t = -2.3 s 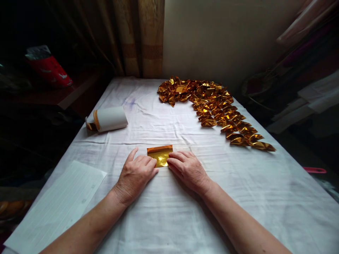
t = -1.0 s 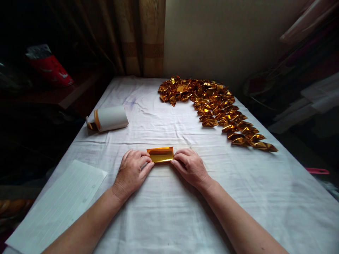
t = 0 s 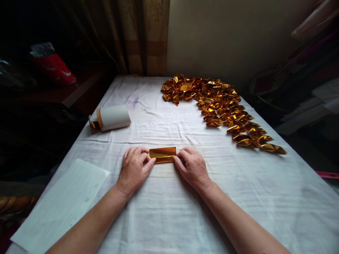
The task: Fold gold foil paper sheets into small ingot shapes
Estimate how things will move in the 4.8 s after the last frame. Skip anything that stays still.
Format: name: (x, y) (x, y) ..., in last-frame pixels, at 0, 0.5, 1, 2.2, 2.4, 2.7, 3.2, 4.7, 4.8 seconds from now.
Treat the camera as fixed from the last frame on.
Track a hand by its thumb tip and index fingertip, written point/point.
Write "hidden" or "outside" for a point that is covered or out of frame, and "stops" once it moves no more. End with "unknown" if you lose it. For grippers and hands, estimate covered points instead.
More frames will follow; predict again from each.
left hand: (152, 159)/(149, 164) (152, 159)/(149, 165) (152, 159)/(149, 165) (152, 160)/(151, 161) (155, 165)/(160, 161) (160, 171)/(164, 161) (159, 172)/(162, 161) (151, 174)/(156, 162) (151, 174)/(156, 162)
right hand: (175, 157)/(177, 160) (175, 156)/(177, 160) (175, 157)/(177, 160) (164, 158)/(173, 157) (165, 157)/(174, 156) (166, 157)/(174, 157) (167, 157)/(174, 156) (171, 177)/(170, 159) (171, 177)/(170, 159)

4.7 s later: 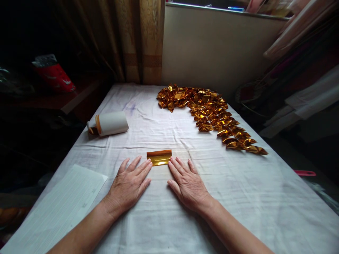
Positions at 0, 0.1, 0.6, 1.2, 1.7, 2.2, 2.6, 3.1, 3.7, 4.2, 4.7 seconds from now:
gold foil paper sheet: (159, 157) (160, 157) (160, 156) (161, 158) (161, 159) (162, 159) (161, 150) (163, 150) (160, 154) (160, 157) (160, 157)
left hand: (149, 177)/(154, 166) (149, 177)/(154, 166) (165, 180)/(165, 165) (152, 172)/(154, 168) (153, 165)/(151, 167) (152, 164)/(153, 164) (163, 174)/(163, 155) (156, 162)/(158, 163) (148, 164)/(156, 161) (152, 168)/(153, 168) (152, 165)/(148, 167)
right hand: (168, 179)/(167, 163) (168, 179)/(167, 163) (167, 180)/(166, 163) (176, 165)/(171, 155) (174, 161)/(173, 159) (176, 162)/(171, 155) (175, 158)/(172, 152) (168, 164)/(160, 156) (171, 163)/(165, 161) (171, 166)/(169, 166) (171, 162)/(174, 165)

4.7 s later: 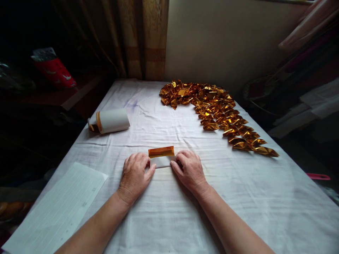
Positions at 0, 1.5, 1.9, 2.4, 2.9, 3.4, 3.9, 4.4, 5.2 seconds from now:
gold foil paper sheet: (162, 157) (162, 156) (161, 156) (162, 157) (163, 157) (164, 156) (160, 165) (165, 166) (159, 161)
left hand: (153, 164)/(150, 166) (157, 179)/(160, 168) (152, 179)/(155, 168) (151, 178)/(155, 169) (149, 177)/(153, 167) (145, 172)/(150, 156) (145, 174)/(150, 169) (147, 173)/(148, 157) (155, 180)/(156, 162)
right hand: (173, 161)/(176, 165) (176, 161)/(175, 158) (170, 165)/(167, 159) (179, 175)/(173, 164) (174, 165)/(173, 160) (176, 166)/(174, 166) (175, 166)/(172, 165) (177, 159)/(175, 150) (172, 167)/(177, 149)

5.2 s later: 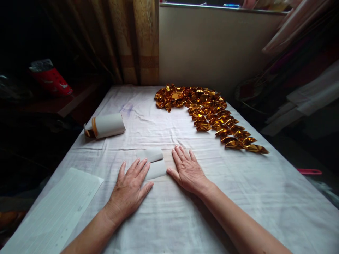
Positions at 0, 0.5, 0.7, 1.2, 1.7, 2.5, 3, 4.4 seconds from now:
gold foil paper sheet: (154, 163) (156, 160) (158, 159) (159, 158) (157, 159) (156, 156) stops
left hand: (150, 182)/(150, 164) (153, 177)/(154, 161) (155, 175)/(157, 160) (155, 169)/(156, 161) (156, 174)/(155, 164) (148, 166)/(155, 159) (154, 172)/(157, 161) (159, 178)/(160, 164)
right hand: (167, 168)/(172, 150) (169, 170)/(172, 152) (170, 171)/(170, 152) (169, 173)/(166, 159) (169, 168)/(163, 165) (168, 157)/(168, 159) (168, 156)/(169, 159) (169, 158)/(167, 157)

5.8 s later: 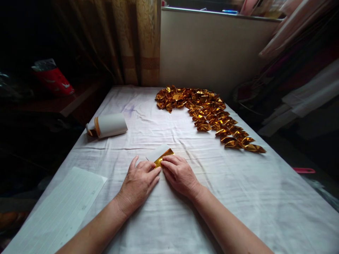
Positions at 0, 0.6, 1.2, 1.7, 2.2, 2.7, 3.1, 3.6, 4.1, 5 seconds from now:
gold foil paper sheet: (160, 156) (160, 156) (161, 155) (160, 154) (160, 155) (159, 155) (160, 155) (163, 157) (162, 157) (158, 164)
left hand: (157, 175)/(161, 170) (157, 167)/(157, 169) (153, 164)/(154, 164) (154, 163)/(152, 165) (154, 162)/(151, 164) (154, 163)/(151, 163) (151, 162)/(152, 161) (160, 165)/(160, 163) (153, 160)/(155, 163) (157, 172)/(151, 170)
right hand: (165, 168)/(159, 165) (162, 167)/(159, 165) (161, 164)/(161, 166) (159, 161)/(161, 164) (160, 161)/(160, 163) (159, 161)/(160, 163) (163, 161)/(159, 163) (167, 161)/(162, 161) (171, 159)/(165, 157) (166, 171)/(166, 173)

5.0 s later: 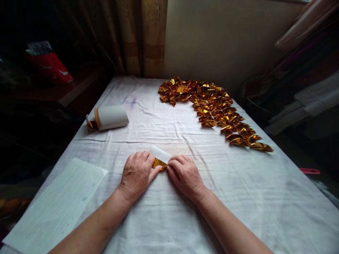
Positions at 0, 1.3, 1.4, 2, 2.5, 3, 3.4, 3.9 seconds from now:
right hand: (168, 166)/(167, 168) (168, 164)/(168, 165) (170, 162)/(168, 164) (165, 171)/(162, 166) (164, 172)/(163, 166) (167, 168)/(164, 167) stops

